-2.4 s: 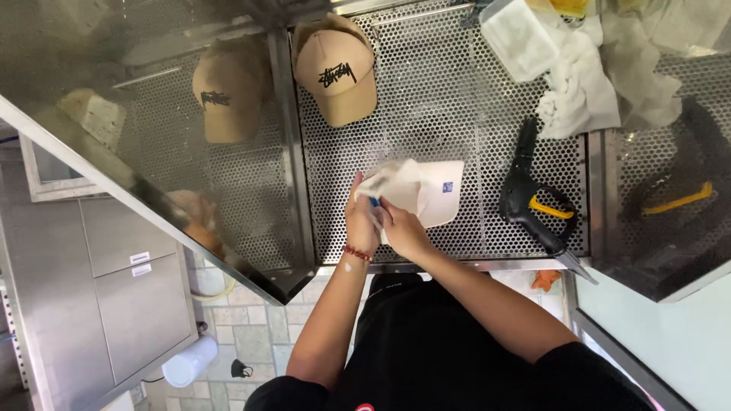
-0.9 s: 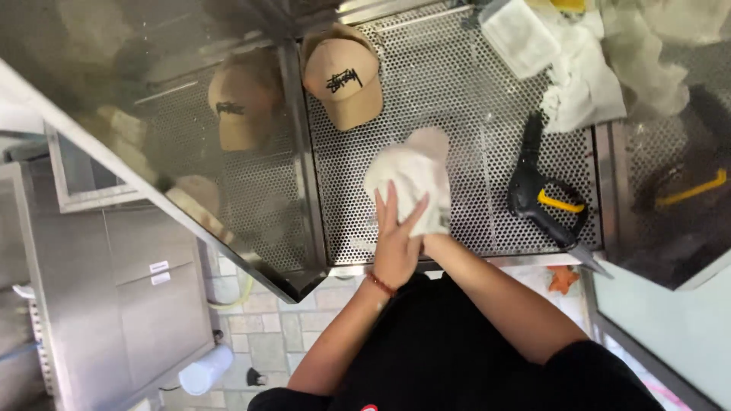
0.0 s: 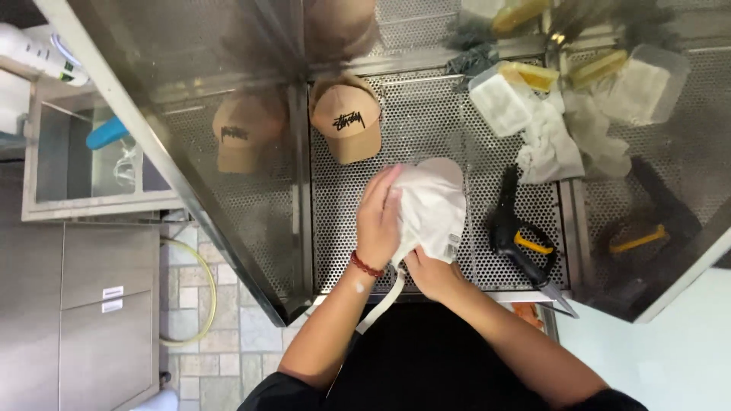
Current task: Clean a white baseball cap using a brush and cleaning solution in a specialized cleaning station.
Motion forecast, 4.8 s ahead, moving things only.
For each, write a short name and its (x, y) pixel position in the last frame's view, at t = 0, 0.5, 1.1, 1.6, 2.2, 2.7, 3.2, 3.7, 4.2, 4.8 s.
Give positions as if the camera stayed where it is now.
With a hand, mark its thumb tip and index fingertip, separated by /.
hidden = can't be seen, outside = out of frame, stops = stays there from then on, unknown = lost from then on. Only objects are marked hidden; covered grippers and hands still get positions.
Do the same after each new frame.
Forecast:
white baseball cap: (429, 209) (405, 204) (367, 195) (354, 205) (366, 225) (354, 233) (361, 237) (359, 236) (366, 236) (357, 240)
blue scrub brush with red handle: hidden (409, 246) (515, 121) (481, 96) (398, 184) (380, 219) (383, 210) (393, 202) (385, 199) (391, 219)
left hand: (396, 191)/(399, 167) (374, 174)/(377, 156) (366, 250)/(354, 246) (331, 240)/(336, 231) (348, 235)/(353, 213) (330, 252)/(352, 212) (328, 253)/(351, 214) (329, 254)/(355, 215) (333, 263)/(360, 219) (335, 262)/(357, 218)
right hand: (405, 247)/(402, 222) (408, 254)/(408, 255) (511, 135)/(524, 142) (481, 106)/(497, 105) (411, 186)/(412, 180) (380, 193)/(387, 191) (381, 205)/(388, 195) (393, 194)/(401, 191) (386, 193)/(397, 187) (398, 193)/(419, 196)

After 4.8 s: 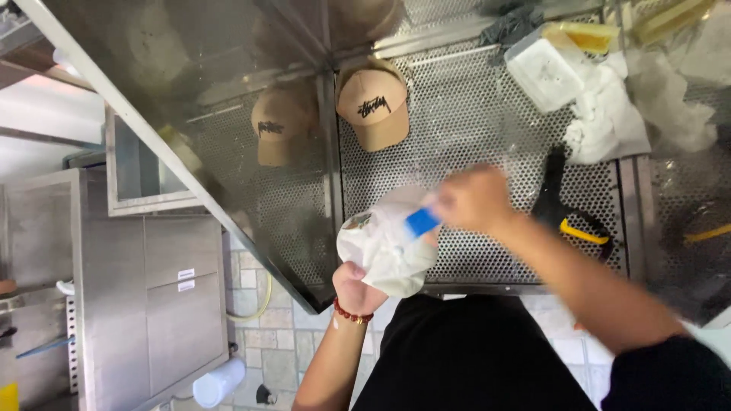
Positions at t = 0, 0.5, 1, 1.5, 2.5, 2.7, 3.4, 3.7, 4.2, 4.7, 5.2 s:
white baseball cap: (386, 245) (383, 233) (394, 247) (392, 231) (404, 209) (393, 204) (389, 193) (374, 204) (395, 198) (377, 202) (397, 211)
blue scrub brush with red handle: (424, 220) (412, 192) (401, 220) (409, 223) (464, 216) (464, 208) (433, 226) (458, 177) (394, 223) (436, 205) (409, 224)
left hand: (362, 271)/(387, 220) (376, 265)/(390, 210) (371, 253)/(394, 214) (364, 226)/(402, 203) (344, 206)/(390, 179) (348, 207)/(391, 178) (351, 214)/(383, 179) (318, 226)/(348, 181) (346, 202)/(386, 176) (379, 220)/(388, 205) (416, 238)/(419, 245)
right hand: (432, 192)/(456, 195) (429, 214)/(424, 185) (421, 236)/(415, 205) (421, 244)/(417, 219) (464, 233)/(468, 206) (467, 223)/(474, 192) (438, 246)/(441, 217) (473, 192)/(467, 195) (406, 234)/(403, 199) (442, 228)/(445, 191) (409, 213)/(415, 199)

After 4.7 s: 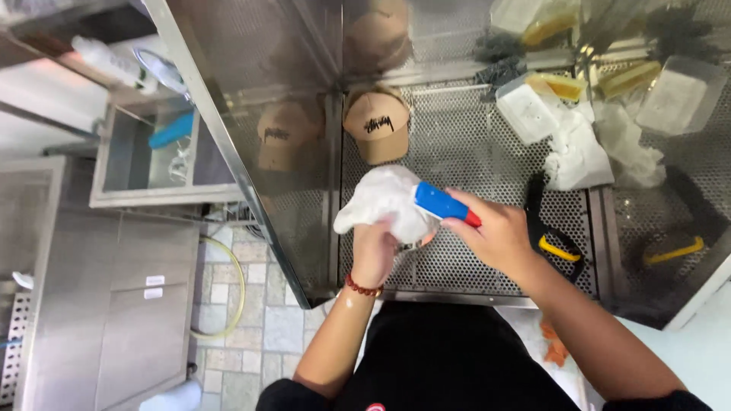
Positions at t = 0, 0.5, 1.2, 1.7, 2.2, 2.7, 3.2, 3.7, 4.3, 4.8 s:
white baseball cap: (386, 203) (405, 211) (421, 231) (413, 232) (405, 220) (358, 202) (363, 199) (374, 191) (386, 198) (394, 201)
blue scrub brush with red handle: (442, 204) (421, 213) (437, 196) (404, 223) (410, 188) (374, 204) (374, 203) (400, 195) (436, 205) (411, 217)
left hand: (387, 219)/(395, 208) (420, 237)/(423, 243) (425, 238)/(413, 261) (420, 237)/(416, 241) (405, 234)/(398, 245) (342, 217)/(366, 199) (347, 212)/(365, 194) (355, 208)/(372, 193) (367, 211)/(392, 188) (379, 216)/(407, 198)
right hand: (445, 226)/(451, 192) (422, 204)/(429, 191) (438, 174)/(458, 178) (423, 187)/(426, 184) (420, 171)/(436, 178) (381, 187)/(406, 198) (382, 188)/(404, 199) (406, 179)/(424, 195) (449, 189)/(471, 209) (435, 163)/(458, 168)

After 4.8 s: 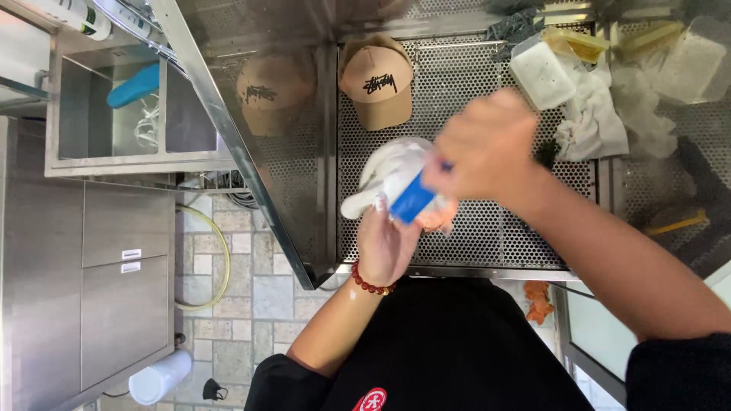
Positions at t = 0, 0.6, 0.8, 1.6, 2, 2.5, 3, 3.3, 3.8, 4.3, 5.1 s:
white baseball cap: (395, 179) (402, 184) (415, 191) (421, 187) (402, 172) (398, 164) (399, 157) (397, 154) (404, 157) (380, 150) (394, 149)
blue scrub brush with red handle: (416, 198) (421, 190) (428, 181) (448, 158) (489, 123) (425, 160) (413, 168) (419, 175) (448, 185) (478, 174) (422, 189)
left hand: (379, 197)/(409, 176) (393, 196)/(418, 179) (396, 190)/(423, 180) (395, 182)/(423, 162) (373, 179)/(399, 153) (372, 177)/(401, 149) (367, 160)/(411, 145) (366, 162)/(402, 144) (359, 154)/(401, 131) (297, 169)/(353, 115) (370, 191)/(398, 167)
right hand: (444, 137)/(470, 143) (449, 126)/(469, 135) (450, 124)/(470, 129) (458, 148)/(476, 150) (504, 116)/(504, 140) (435, 166)/(460, 179) (413, 175)/(452, 178) (415, 179)/(451, 189) (449, 182)/(483, 190) (500, 175)/(489, 195) (417, 197)/(452, 193)

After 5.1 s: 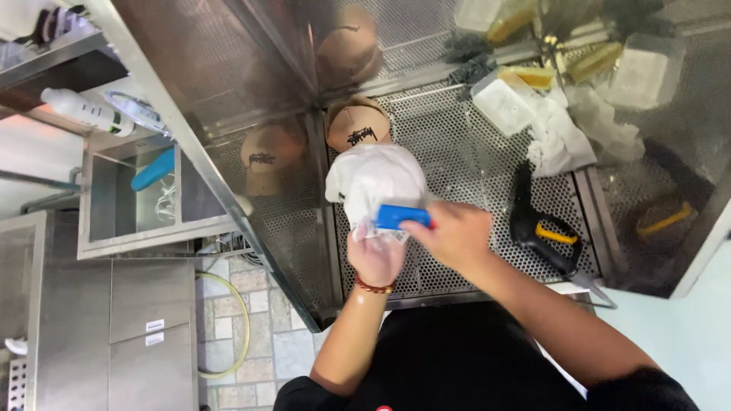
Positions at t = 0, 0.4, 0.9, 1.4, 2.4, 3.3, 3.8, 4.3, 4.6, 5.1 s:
white baseball cap: (376, 186) (375, 190) (374, 192) (368, 197) (412, 226) (406, 220) (402, 219) (410, 211) (405, 225) (396, 225)
blue scrub brush with red handle: (403, 218) (389, 230) (396, 228) (435, 226) (459, 217) (427, 218) (456, 203) (429, 220) (451, 206) (440, 239)
left hand: (359, 226)/(381, 201) (346, 222)/(367, 192) (346, 224)/(368, 195) (326, 227)/(345, 187) (385, 225)/(399, 205) (406, 223)/(407, 210) (411, 224)/(407, 218) (416, 232)/(410, 226) (402, 229)/(396, 213) (408, 240)/(410, 223)
right hand: (400, 225)/(431, 218) (393, 228)/(424, 223) (399, 229)/(427, 223) (440, 228)/(471, 230) (469, 232)/(466, 255) (428, 235)/(438, 230) (425, 232)/(433, 222) (428, 236)/(442, 228) (429, 229)/(439, 227) (441, 255)/(447, 229)

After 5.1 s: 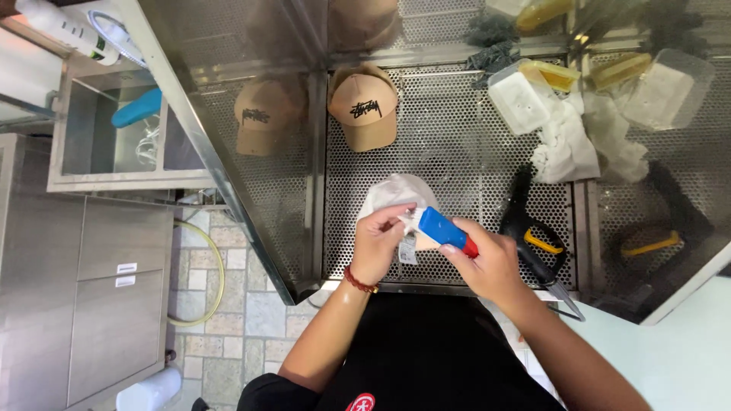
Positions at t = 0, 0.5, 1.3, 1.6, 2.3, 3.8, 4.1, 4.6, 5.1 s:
white baseball cap: (397, 208) (383, 208) (402, 211) (408, 209) (414, 211) (413, 205) (411, 201) (411, 191) (409, 190)
blue scrub brush with red handle: (443, 231) (421, 221) (430, 234) (434, 231) (431, 233) (429, 225) (423, 222) (417, 219) (423, 219)
left hand: (408, 225)/(413, 207) (398, 224)/(400, 216) (396, 233)/(396, 223) (408, 229)/(406, 221) (406, 232)/(404, 226) (404, 232)/(406, 226) (401, 225)/(400, 218) (391, 215)/(389, 211) (403, 221)/(404, 215)
right hand: (442, 247)/(453, 222) (423, 241)/(433, 205) (432, 251)/(444, 219) (422, 244)/(452, 217) (417, 245)/(460, 236) (415, 238)/(457, 221) (414, 236)/(454, 225) (406, 235)/(452, 226) (413, 233)/(456, 218)

